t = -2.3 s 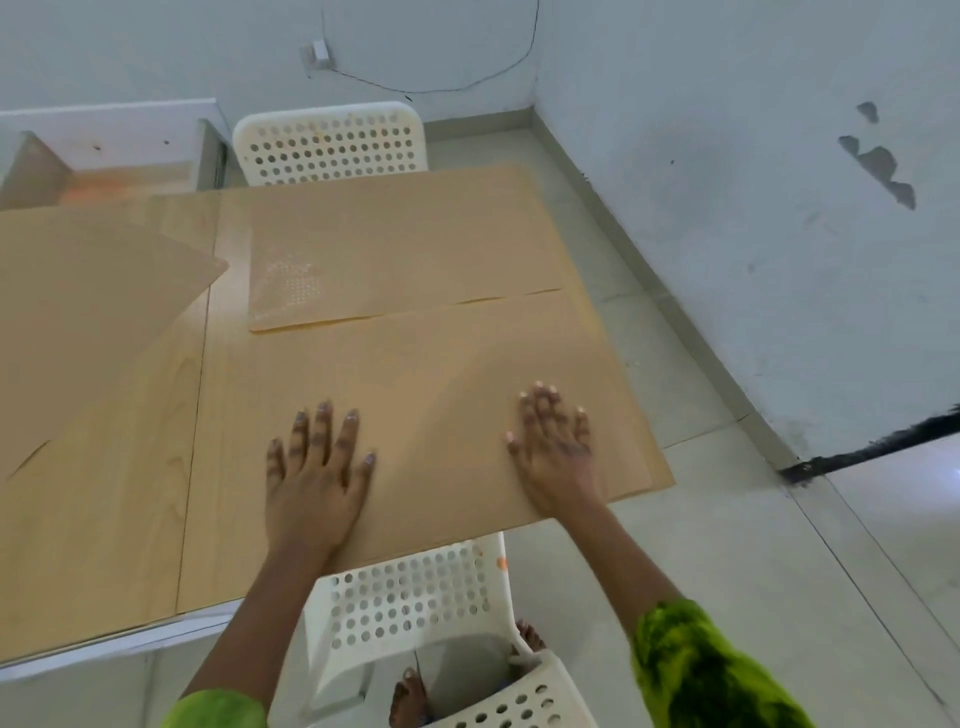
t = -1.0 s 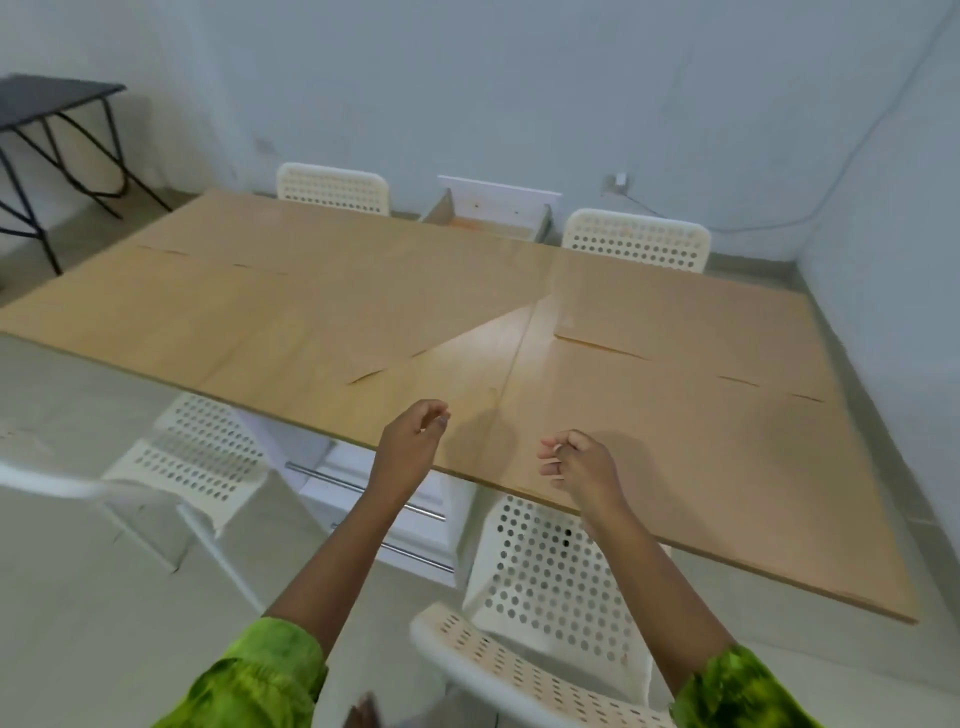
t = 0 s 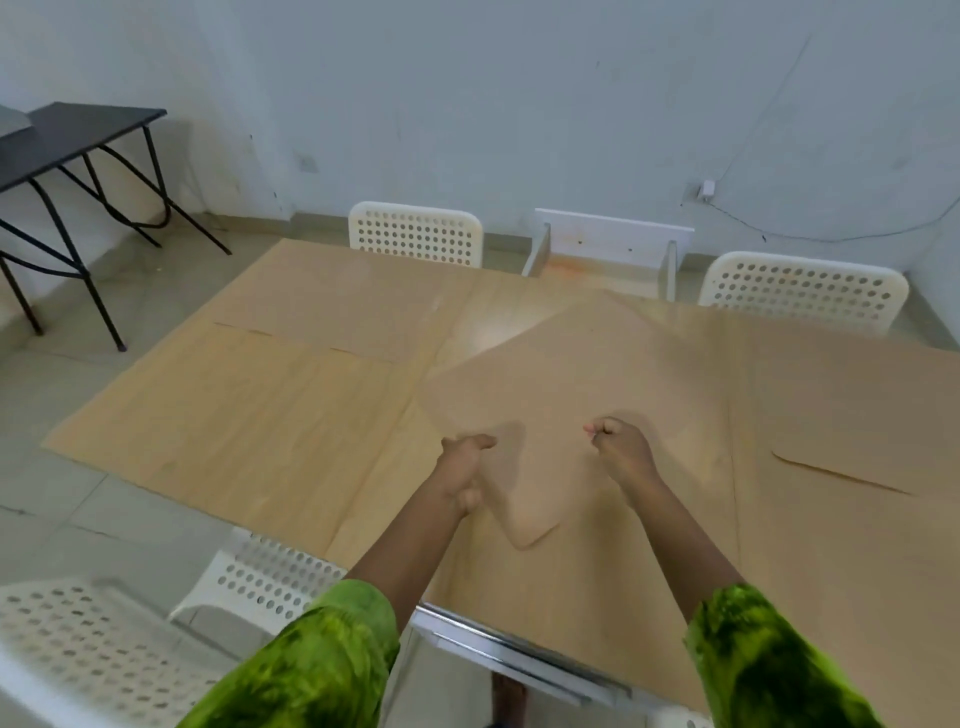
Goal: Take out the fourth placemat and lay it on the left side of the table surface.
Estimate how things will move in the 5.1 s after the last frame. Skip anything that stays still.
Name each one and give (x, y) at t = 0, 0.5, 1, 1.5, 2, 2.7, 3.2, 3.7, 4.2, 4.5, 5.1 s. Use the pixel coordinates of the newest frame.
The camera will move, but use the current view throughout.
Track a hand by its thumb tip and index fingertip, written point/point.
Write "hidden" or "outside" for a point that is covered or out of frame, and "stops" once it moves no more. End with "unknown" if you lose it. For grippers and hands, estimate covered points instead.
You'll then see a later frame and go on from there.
tan placemat: (567, 401) (570, 408) (570, 401) (451, 397) (296, 440) (239, 438) (262, 423) (267, 423) (258, 419) (254, 417) (245, 418)
left hand: (507, 439)/(481, 441) (489, 414)/(449, 430) (475, 396)/(484, 382) (301, 379)/(301, 360) (89, 429)/(95, 399) (53, 409)/(80, 390) (126, 401)/(129, 369) (139, 403)/(143, 376) stops
right hand: (595, 440)/(579, 430) (595, 418)/(596, 414) (616, 396)/(610, 398) (589, 380)/(591, 386) (427, 447)/(417, 446) (336, 457)/(334, 450) (322, 466)/(348, 445) (334, 463)/(360, 450) stops

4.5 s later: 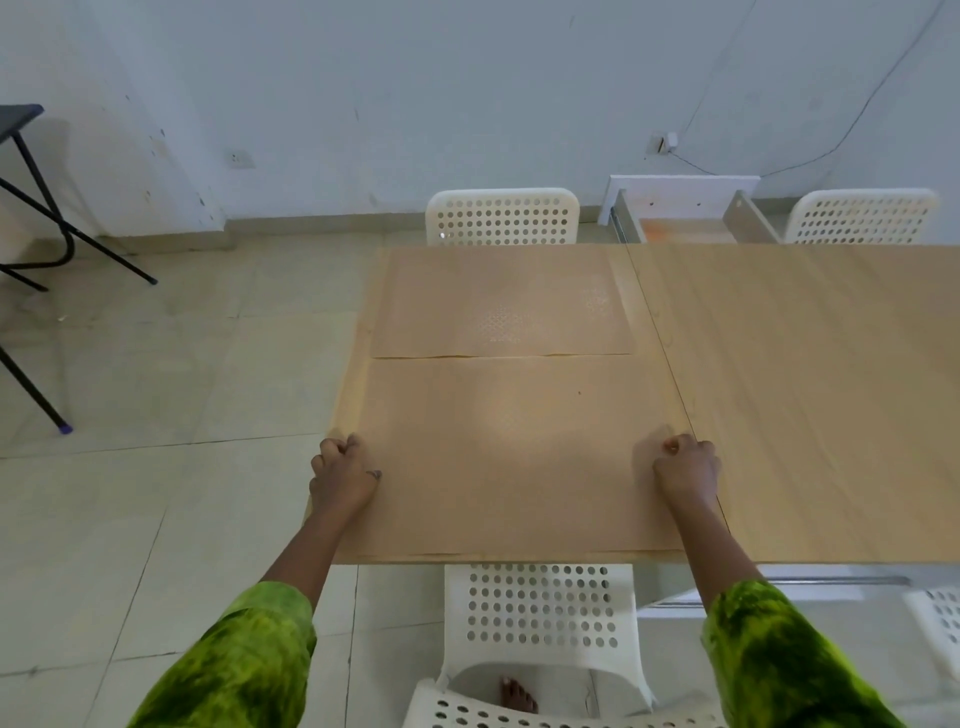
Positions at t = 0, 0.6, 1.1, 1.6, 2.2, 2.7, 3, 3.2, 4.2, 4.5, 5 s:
left hand: (375, 469)/(355, 443) (377, 469)/(355, 445) (378, 469)/(356, 441) (496, 394)/(482, 366) (490, 397)/(480, 375) (473, 416)/(457, 393) (502, 483)/(490, 456) (453, 468)/(435, 440) (472, 521)/(456, 478) (422, 518)/(401, 468) (302, 476)/(314, 455)
right hand: (671, 464)/(673, 446) (676, 467)/(677, 451) (676, 468)/(681, 453) (529, 394)/(531, 365) (517, 389)/(526, 362) (554, 410)/(571, 377) (523, 473)/(536, 458) (585, 466)/(610, 430) (586, 495)/(606, 449) (582, 500)/(602, 454) (476, 499)/(479, 471)

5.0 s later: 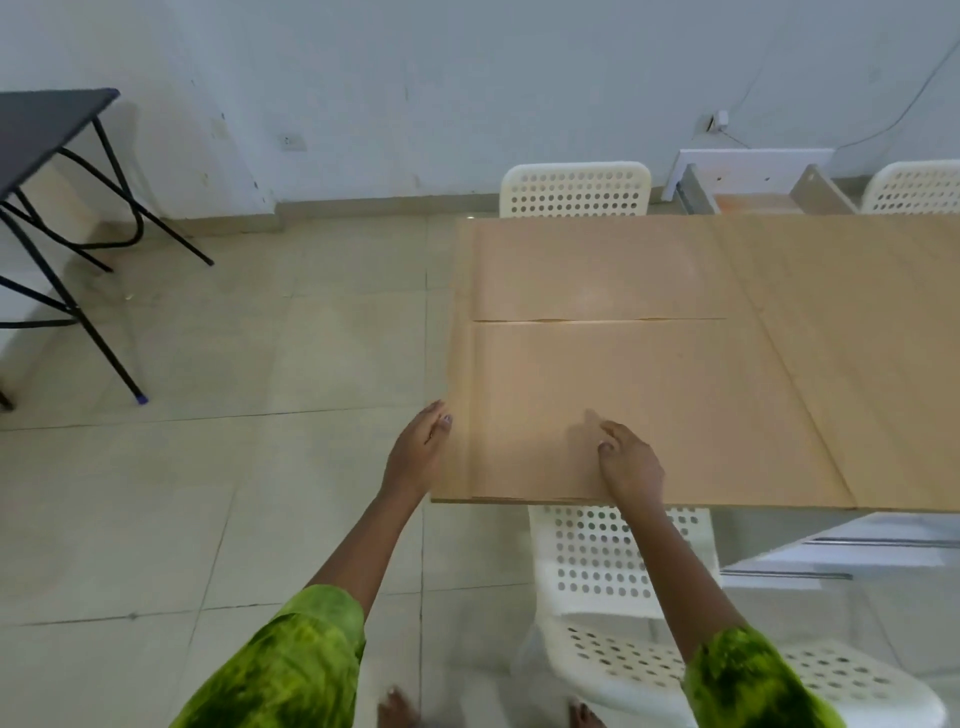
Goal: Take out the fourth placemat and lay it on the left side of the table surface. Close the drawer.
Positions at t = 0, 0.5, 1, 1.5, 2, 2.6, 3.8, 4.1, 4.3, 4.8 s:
left hand: (447, 418)/(448, 403) (285, 366)/(307, 362) (290, 200)/(307, 207) (312, 89)/(325, 93) (415, 56)/(424, 59) (529, 28)/(537, 35) (749, 66)/(750, 75) (791, 76)/(788, 80) (814, 88)/(811, 96) (841, 110)/(832, 112)
right hand: (607, 443)/(602, 420) (447, 407)/(427, 398) (399, 242)/(389, 234) (400, 132)/(392, 124) (469, 93)/(465, 87) (564, 68)/(561, 57) (731, 108)/(736, 103) (748, 116)/(757, 110) (758, 124)/(769, 120) (766, 127)/(778, 121)

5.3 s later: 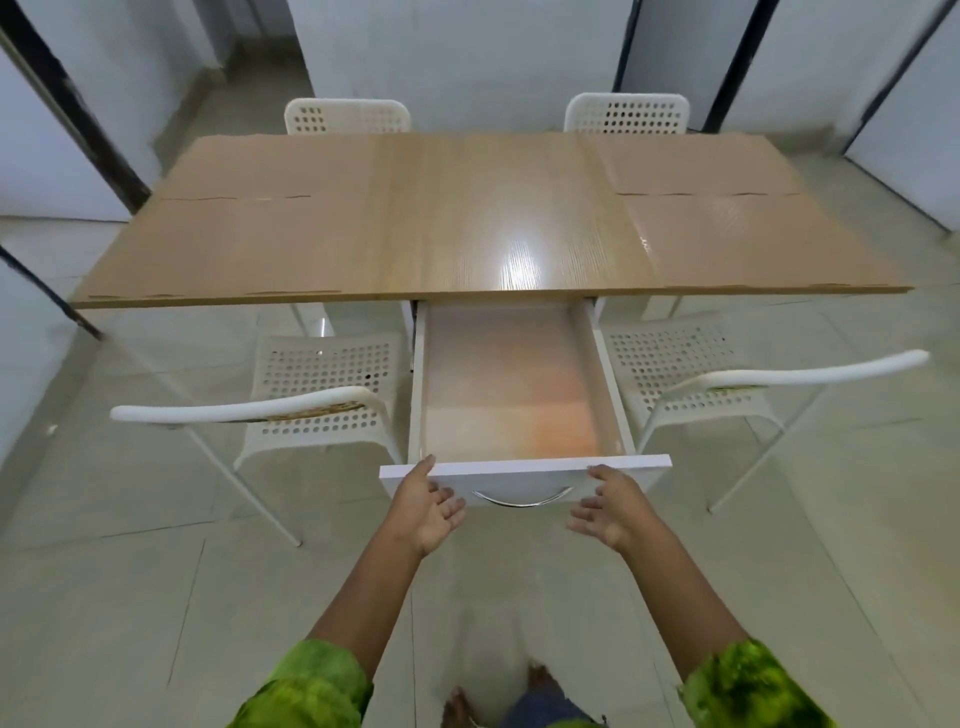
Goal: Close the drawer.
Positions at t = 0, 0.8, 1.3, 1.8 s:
white drawer with metal handle: (513, 399) (508, 348) (503, 330) (503, 329)
left hand: (439, 459)/(448, 481) (441, 344)/(446, 371) (439, 288)/(447, 318) (435, 270)/(455, 296)
right hand: (583, 473)/(581, 484) (576, 366)/(570, 361) (574, 311)/(561, 312) (574, 273)/(558, 293)

